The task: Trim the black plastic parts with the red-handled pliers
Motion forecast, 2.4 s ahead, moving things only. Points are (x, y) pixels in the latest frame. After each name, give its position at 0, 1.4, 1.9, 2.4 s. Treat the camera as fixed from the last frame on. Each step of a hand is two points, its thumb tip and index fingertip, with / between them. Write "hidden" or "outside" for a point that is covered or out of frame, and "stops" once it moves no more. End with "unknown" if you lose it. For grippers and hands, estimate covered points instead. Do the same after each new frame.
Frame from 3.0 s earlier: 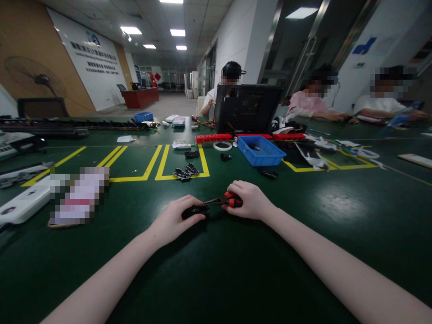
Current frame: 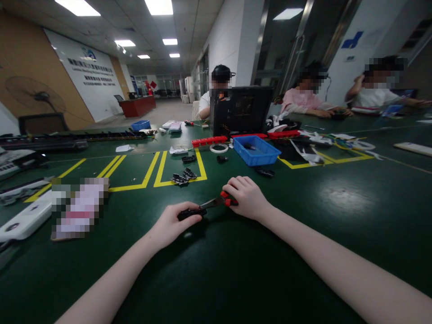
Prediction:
right hand: (229, 199)/(224, 192) (227, 205)/(225, 194) (227, 203)/(225, 193) (227, 207)/(226, 201)

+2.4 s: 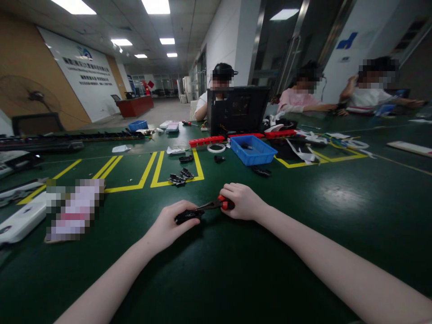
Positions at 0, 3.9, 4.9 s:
red-handled pliers: (220, 203) (222, 195) (227, 196)
black plastic part: (188, 217) (201, 220) (198, 211)
left hand: (197, 219)/(200, 211) (204, 231)/(212, 216) (203, 215)/(206, 207)
right hand: (223, 207)/(223, 200) (226, 200)/(223, 189) (225, 188)/(228, 193)

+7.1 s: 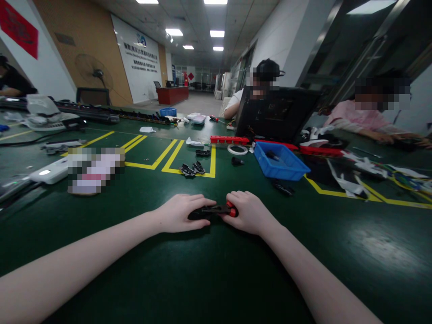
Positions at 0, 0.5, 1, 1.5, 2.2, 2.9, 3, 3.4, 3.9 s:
red-handled pliers: (227, 211) (229, 207) (229, 207) (229, 206) (230, 205) (230, 205) (230, 205) (231, 202) (232, 201)
black plastic part: (201, 213) (201, 211) (202, 211) (204, 209) (203, 208) (203, 208) (202, 208) (202, 206) (200, 204)
left hand: (208, 223)/(217, 203) (207, 217)/(216, 203) (206, 216)/(212, 208) (208, 215)/(214, 207) (207, 214)/(215, 203) (206, 213)/(215, 203) (206, 213)/(214, 204) (207, 210)/(212, 201) (204, 209)/(210, 201)
right hand: (222, 215)/(231, 210) (224, 212)/(232, 210) (225, 212)/(233, 210) (225, 208)/(232, 205) (225, 209)/(233, 204) (225, 209)/(233, 206) (225, 209)/(232, 205) (224, 207)/(233, 202) (224, 206)/(233, 201)

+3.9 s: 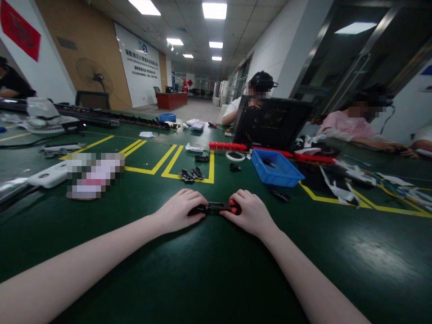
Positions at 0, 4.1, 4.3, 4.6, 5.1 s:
right hand: (222, 212)/(231, 206) (231, 210)/(234, 196) stops

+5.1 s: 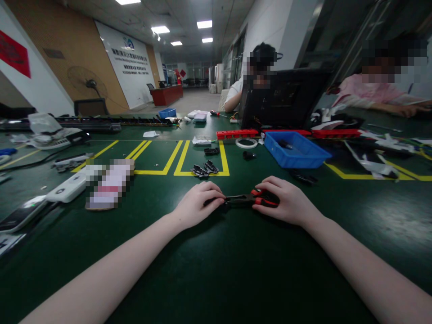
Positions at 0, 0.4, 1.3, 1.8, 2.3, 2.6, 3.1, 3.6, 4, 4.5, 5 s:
left hand: (223, 201)/(226, 201) (224, 211)/(229, 202) (225, 210)/(226, 202) (223, 201)/(222, 205) (227, 216)/(229, 202) (225, 209)/(231, 200) (224, 210)/(232, 199) (225, 210)/(234, 199) (225, 211)/(234, 199) (226, 207)/(228, 189) (230, 216)/(221, 204)

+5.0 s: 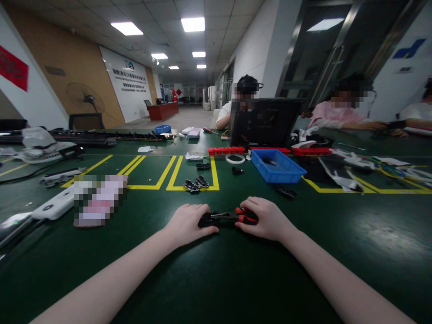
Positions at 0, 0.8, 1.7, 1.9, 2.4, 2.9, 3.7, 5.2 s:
right hand: (238, 223)/(241, 211) (237, 224)/(240, 212) (244, 216)/(238, 206) (245, 215)/(238, 205) (243, 218)/(239, 209) stops

